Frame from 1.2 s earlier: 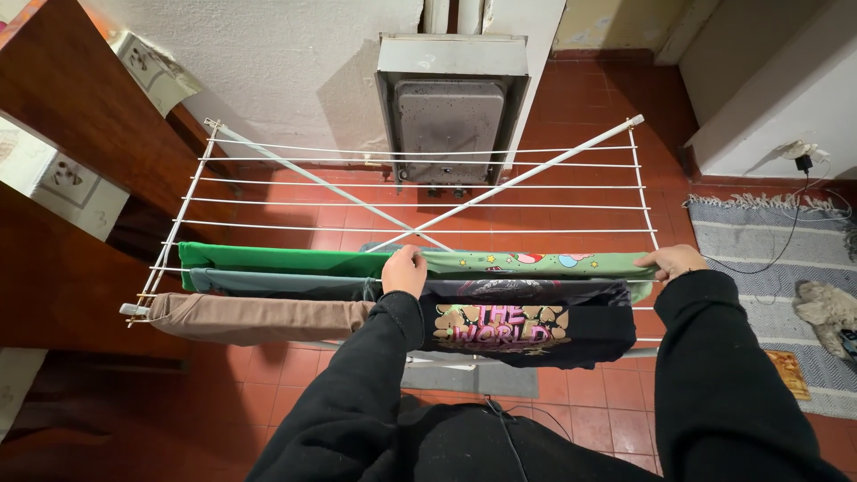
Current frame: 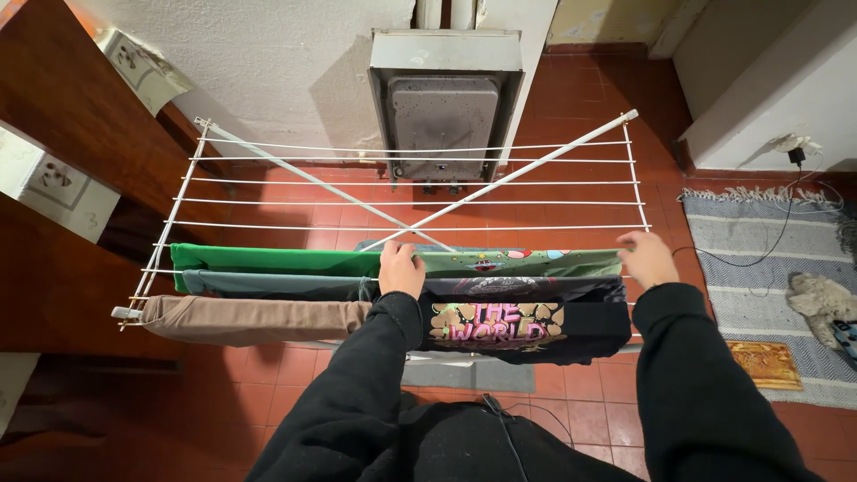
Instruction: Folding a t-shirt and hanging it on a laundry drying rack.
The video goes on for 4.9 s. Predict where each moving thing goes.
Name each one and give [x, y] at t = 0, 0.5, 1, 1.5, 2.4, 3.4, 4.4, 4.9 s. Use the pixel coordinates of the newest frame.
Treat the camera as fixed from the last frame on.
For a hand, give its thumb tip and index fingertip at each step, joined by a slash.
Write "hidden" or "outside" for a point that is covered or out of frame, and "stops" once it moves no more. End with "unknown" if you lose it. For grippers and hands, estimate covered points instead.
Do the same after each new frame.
left hand: [416, 257]/[414, 251] [454, 269]/[446, 251] [448, 271]/[440, 255] [424, 266]/[426, 258] [412, 268]/[419, 255] [417, 266]/[416, 256] [423, 270]/[420, 256] [403, 302]/[399, 282]
right hand: [621, 252]/[621, 240] [603, 256]/[611, 249] [604, 261]/[610, 251] [615, 256]/[612, 252] [617, 255]/[618, 253] [621, 253]/[623, 245] [619, 250]/[624, 249] [542, 271]/[553, 259]

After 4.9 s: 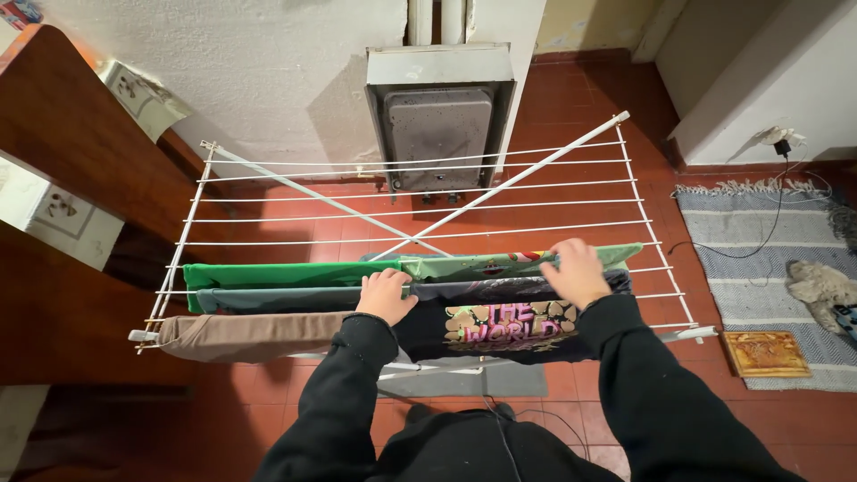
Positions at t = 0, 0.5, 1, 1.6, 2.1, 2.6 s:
left hand: [413, 300]/[409, 281] [395, 310]/[381, 275] [378, 309]/[359, 271] [370, 321]/[354, 281] stops
right hand: [546, 264]/[555, 253] [467, 297]/[488, 255] [466, 288]/[490, 250] [461, 299]/[485, 262] stops

